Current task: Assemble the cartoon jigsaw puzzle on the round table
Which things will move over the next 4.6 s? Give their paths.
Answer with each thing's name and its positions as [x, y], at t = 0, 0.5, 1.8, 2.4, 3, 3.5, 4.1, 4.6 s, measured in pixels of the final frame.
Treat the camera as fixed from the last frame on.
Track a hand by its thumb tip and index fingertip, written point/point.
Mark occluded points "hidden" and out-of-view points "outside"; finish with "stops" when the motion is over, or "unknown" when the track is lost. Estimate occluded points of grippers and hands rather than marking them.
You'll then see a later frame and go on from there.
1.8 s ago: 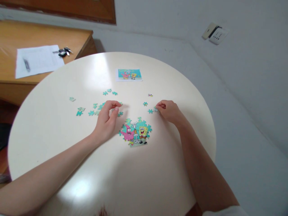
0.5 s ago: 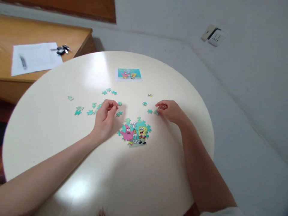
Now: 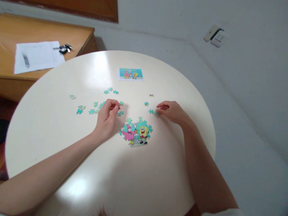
left hand: [118, 106]/[119, 107] [117, 106]/[120, 108] [117, 107]/[119, 108] [116, 105]/[118, 107] [115, 105]/[117, 106] [110, 100]/[112, 102] [92, 82]/[92, 84] [86, 84]/[85, 91]
right hand: [156, 111]/[156, 109] [156, 114]/[158, 113] [160, 106]/[160, 106] [160, 107]/[164, 107] [161, 107]/[163, 107] [162, 106]/[163, 107] [167, 100]/[166, 100] [166, 100]/[166, 100]

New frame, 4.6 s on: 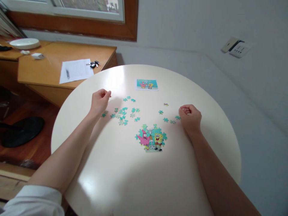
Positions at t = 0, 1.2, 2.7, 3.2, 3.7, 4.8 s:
left hand: [111, 92]/[110, 98] [91, 91]/[93, 91] [114, 98]/[117, 98] [114, 96]/[112, 97] [111, 96]/[109, 98] [110, 95]/[106, 97]

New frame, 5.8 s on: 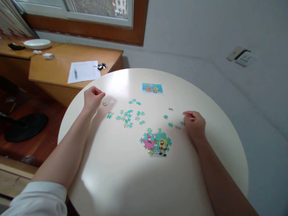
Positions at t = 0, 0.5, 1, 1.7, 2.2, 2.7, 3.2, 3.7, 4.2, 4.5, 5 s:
left hand: [104, 95]/[101, 95] [105, 96]/[102, 95] [105, 96]/[102, 95] [106, 98]/[103, 96] [103, 99]/[102, 96] [104, 100]/[103, 96] [104, 100]/[103, 96] [104, 99]/[103, 96] [103, 98]/[106, 96] [103, 97]/[107, 95] [104, 92]/[107, 93]

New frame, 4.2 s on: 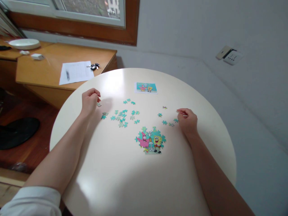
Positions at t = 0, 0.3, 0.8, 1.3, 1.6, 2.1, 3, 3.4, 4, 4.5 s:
left hand: [97, 99]/[100, 97] [96, 98]/[101, 96] [97, 93]/[101, 93] [97, 93]/[101, 95] [97, 94]/[101, 94] [98, 95]/[99, 93] [97, 96]/[98, 93] [94, 96]/[98, 93] [93, 99]/[97, 93] [92, 98]/[95, 91]
right hand: [180, 115]/[177, 112] [180, 115]/[177, 112] [180, 115]/[177, 112] [181, 115]/[177, 111] [182, 113]/[180, 110] [186, 111]/[185, 109] [189, 108]/[188, 109] stops

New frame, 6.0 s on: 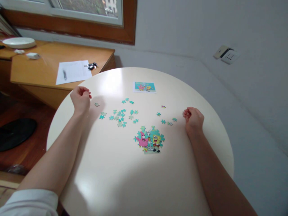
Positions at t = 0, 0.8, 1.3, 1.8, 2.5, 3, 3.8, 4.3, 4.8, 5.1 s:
left hand: [87, 94]/[88, 91] [87, 93]/[88, 91] [87, 93]/[88, 91] [87, 95]/[89, 91] [90, 95]/[92, 93] [91, 95]/[93, 93] [91, 96]/[93, 93] [92, 96]/[94, 94] [109, 99]/[110, 99] [115, 102]/[117, 102]

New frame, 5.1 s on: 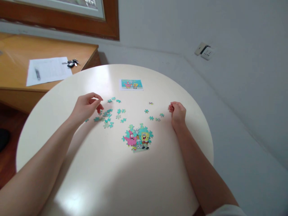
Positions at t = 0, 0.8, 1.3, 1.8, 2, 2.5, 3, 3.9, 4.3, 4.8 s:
left hand: [99, 102]/[102, 102] [98, 100]/[101, 101] [98, 101]/[101, 102] [95, 103]/[97, 104] [99, 109]/[99, 111] [97, 108]/[96, 108] [99, 110]/[98, 109] [101, 112]/[99, 113] stops
right hand: [172, 105]/[171, 104] [168, 106]/[166, 105] stops

